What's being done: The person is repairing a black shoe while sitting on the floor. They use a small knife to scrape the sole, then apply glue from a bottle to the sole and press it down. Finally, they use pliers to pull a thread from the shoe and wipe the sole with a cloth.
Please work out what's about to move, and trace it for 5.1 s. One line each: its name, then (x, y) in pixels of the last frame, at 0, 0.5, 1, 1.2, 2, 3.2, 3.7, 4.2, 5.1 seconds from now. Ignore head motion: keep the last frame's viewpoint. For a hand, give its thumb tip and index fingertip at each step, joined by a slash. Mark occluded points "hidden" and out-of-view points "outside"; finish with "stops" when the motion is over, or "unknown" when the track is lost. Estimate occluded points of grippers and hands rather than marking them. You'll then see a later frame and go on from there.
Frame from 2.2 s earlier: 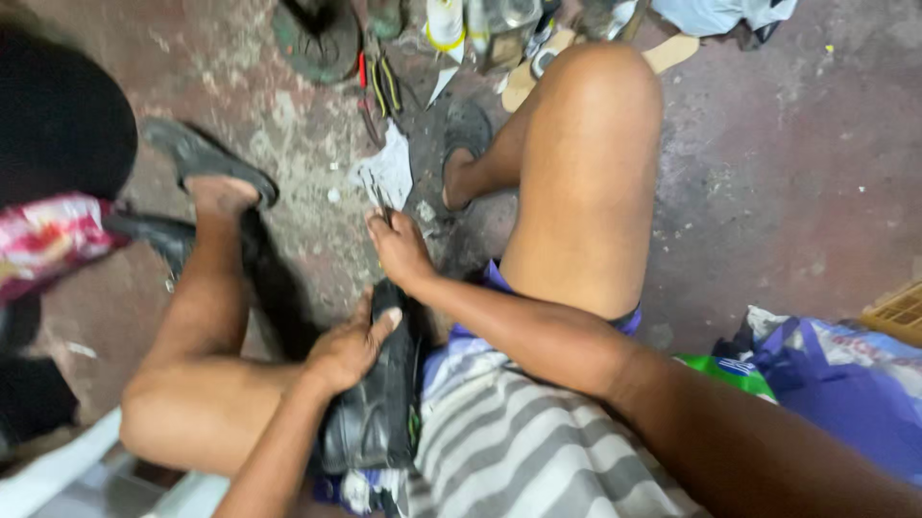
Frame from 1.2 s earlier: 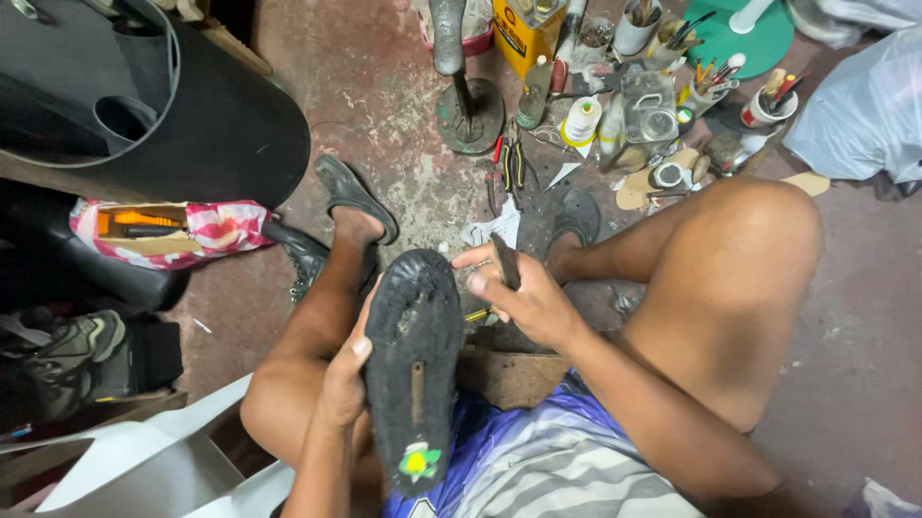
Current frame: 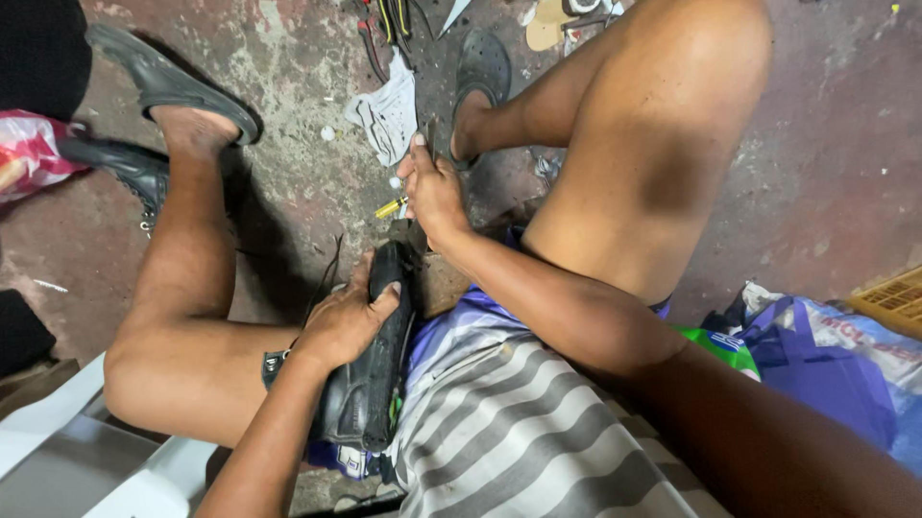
black shoe with green-yellow sticker on sole: (367, 353) (366, 352) (366, 354) (367, 359) (365, 355) (366, 350) (347, 353) (306, 311) (313, 240)
small flat cobbler's knife: (429, 165) (431, 163) (402, 179) (404, 178) (410, 176) (400, 172) (392, 145) (382, 169) (375, 205)
left hand: (397, 287)/(358, 250) (400, 285)/(360, 252) (394, 288)/(359, 253) (393, 292)/(360, 257) (398, 287)/(361, 248) (394, 277)/(356, 242) (335, 283)/(340, 253) (238, 331)/(257, 208) (361, 280)/(248, 215)
right hand: (420, 139)/(408, 174) (415, 149)/(405, 180) (387, 166)/(384, 194) (384, 167)/(381, 195) (388, 164)/(387, 190) (383, 164)/(384, 189) (368, 150)/(362, 169) (338, 198)/(328, 164) (354, 278)/(311, 186)

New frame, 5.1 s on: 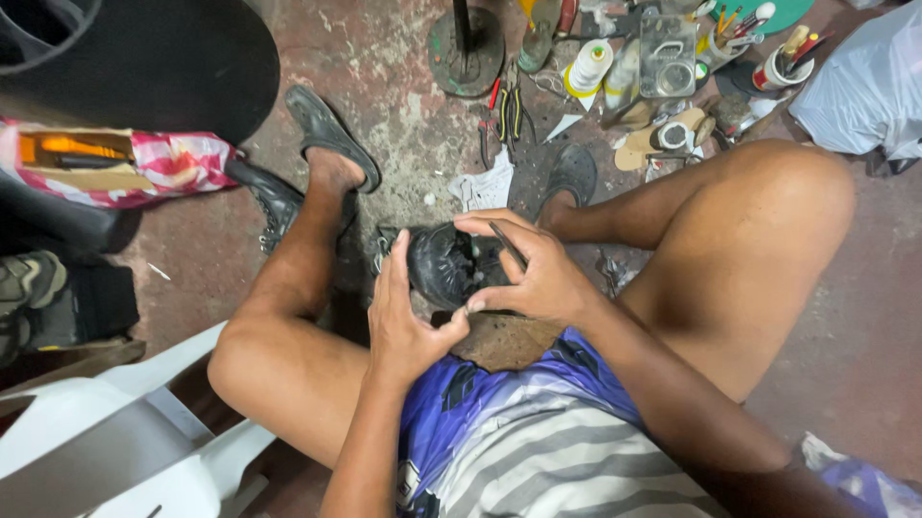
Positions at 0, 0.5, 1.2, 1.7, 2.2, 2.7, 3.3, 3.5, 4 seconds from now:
black shoe with green-yellow sticker on sole: (444, 265) (423, 273) (392, 293) (405, 306) (409, 309) (410, 299) (403, 297) stops
small flat cobbler's knife: (509, 249) (468, 278) (505, 248) (498, 272) (502, 276) (528, 295) (544, 298) stops
left hand: (463, 310)/(400, 232) (452, 312)/(408, 249) (446, 323)/(422, 264) (449, 338)/(419, 289) (419, 288)/(419, 277) (454, 301)/(437, 272) (465, 296)/(444, 268) (469, 300)/(445, 268) (472, 300)/(447, 266)
right hand: (471, 305)/(462, 221) (450, 318)/(434, 249) (489, 241)/(476, 252) (484, 253)/(476, 280) (489, 260)/(486, 292) (513, 283)/(513, 315) (526, 283)/(523, 309) (523, 278)/(519, 306) (519, 286)/(515, 312)

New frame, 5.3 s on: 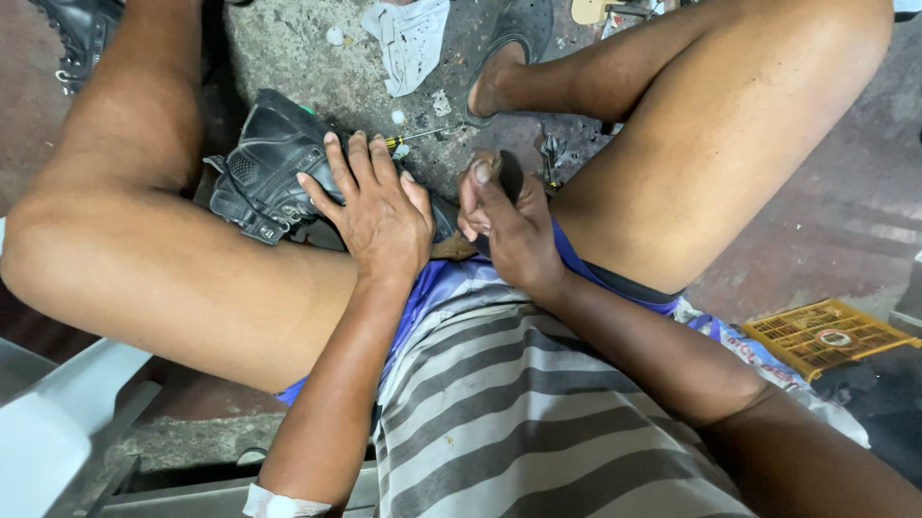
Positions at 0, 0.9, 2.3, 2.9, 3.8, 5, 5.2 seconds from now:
black shoe with green-yellow sticker on sole: (314, 176) (308, 173) (317, 194) stops
small flat cobbler's knife: (501, 187) (500, 195) (469, 183) (526, 201) (519, 201) (518, 186) (503, 188)
right hand: (478, 167)/(478, 199) (477, 169)/(477, 212) (462, 165)/(459, 201) (507, 176)/(502, 225) (503, 180)/(498, 226) (498, 167)/(496, 218) (489, 168)/(488, 213)

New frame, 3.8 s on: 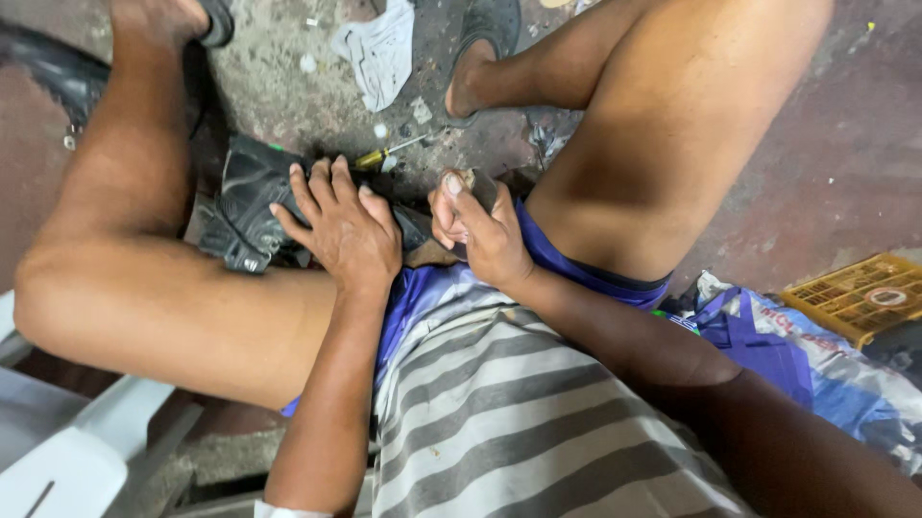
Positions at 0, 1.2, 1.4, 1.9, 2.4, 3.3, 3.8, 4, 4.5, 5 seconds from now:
small flat cobbler's knife: (473, 199) (467, 185) (454, 188) (443, 186) (454, 165) (443, 186) (471, 179) (470, 204) (466, 192) (469, 168)
right hand: (452, 181)/(458, 225) (443, 169)/(452, 218) (436, 172)/(444, 214) (422, 167)/(423, 206) (434, 152)/(435, 190) (422, 170)/(427, 207) (449, 166)/(456, 206) (444, 188)/(451, 227) (442, 179)/(444, 216) (445, 187)/(435, 191)

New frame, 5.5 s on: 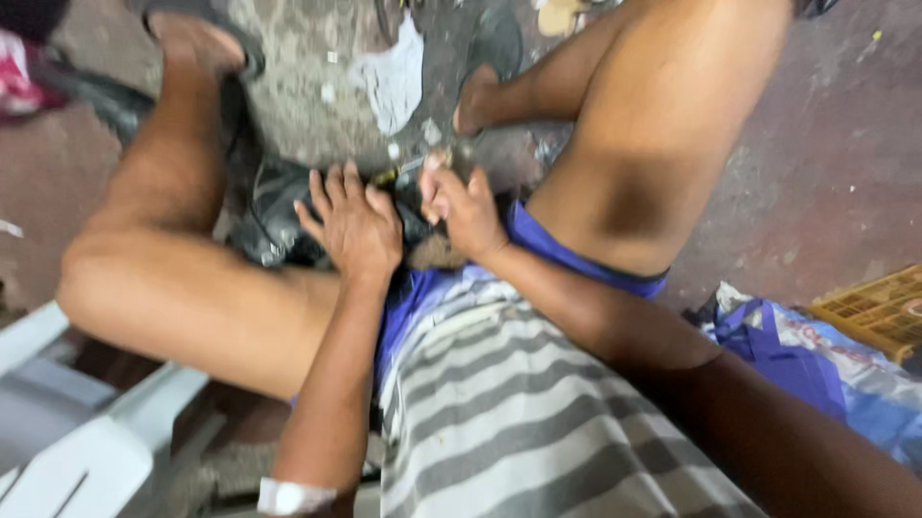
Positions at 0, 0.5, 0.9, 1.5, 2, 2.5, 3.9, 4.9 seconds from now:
black shoe with green-yellow sticker on sole: (317, 214) (319, 216) (314, 214) (310, 217) (314, 215) (326, 205) (414, 167) (408, 173)
small flat cobbler's knife: (449, 173) (452, 163) (433, 181) (435, 209) (476, 148) (403, 188) (405, 172) outside
left hand: (372, 189)/(349, 163) (377, 193)/(350, 162) (373, 198)/(348, 169) (368, 197)/(343, 171) (363, 198)/(354, 180) (326, 189)/(350, 202) (316, 154)/(356, 167) (406, 211)/(364, 186)
right hand: (430, 175)/(427, 199) (431, 156)/(433, 190) (416, 174)/(419, 198) (417, 209)/(431, 238) (454, 141)/(454, 169) (400, 200)/(389, 192) (385, 172)/(387, 177) outside

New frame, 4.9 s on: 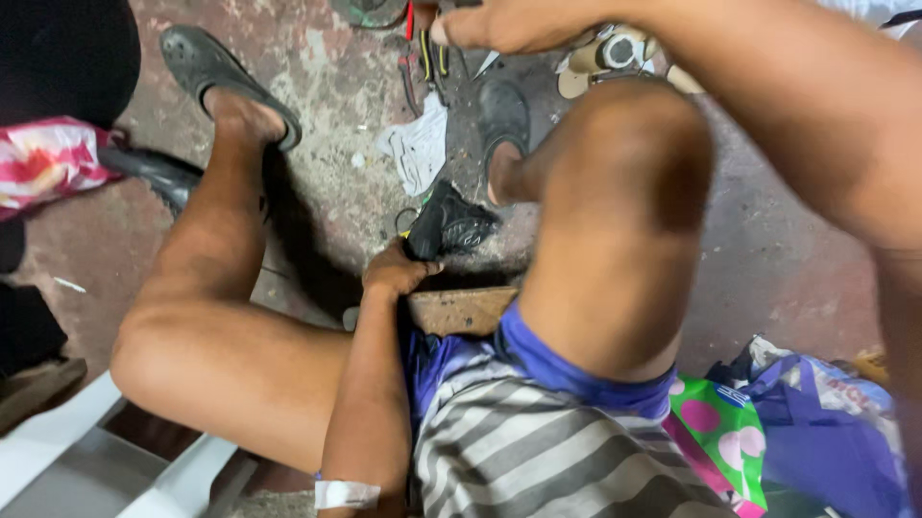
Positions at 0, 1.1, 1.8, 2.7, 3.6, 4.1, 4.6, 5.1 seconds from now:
black shoe with green-yellow sticker on sole: (444, 230) (402, 205) (411, 152) (453, 231) (422, 262) (416, 244) (414, 247) (418, 252)
small flat cobbler's knife: (439, 11) (513, 91) stops
metal scissors: hidden (600, 155) (602, 182) (763, 215) (500, 395) (502, 389) (516, 398) (554, 356)
left hand: (441, 269)/(400, 240) (413, 210)/(371, 186) (440, 208)/(358, 122) (518, 304)/(389, 239) (421, 382)/(446, 323) (454, 343)/(445, 329) (453, 343)/(445, 330) (424, 331)/(385, 281)
right hand: (456, 37)/(478, 24) (594, 218)/(606, 209) (604, 159)/(607, 151) (747, 203)/(734, 218) (499, 419)/(472, 414) (540, 403)/(499, 373) (597, 414)/(544, 400) (559, 425)/(561, 406)

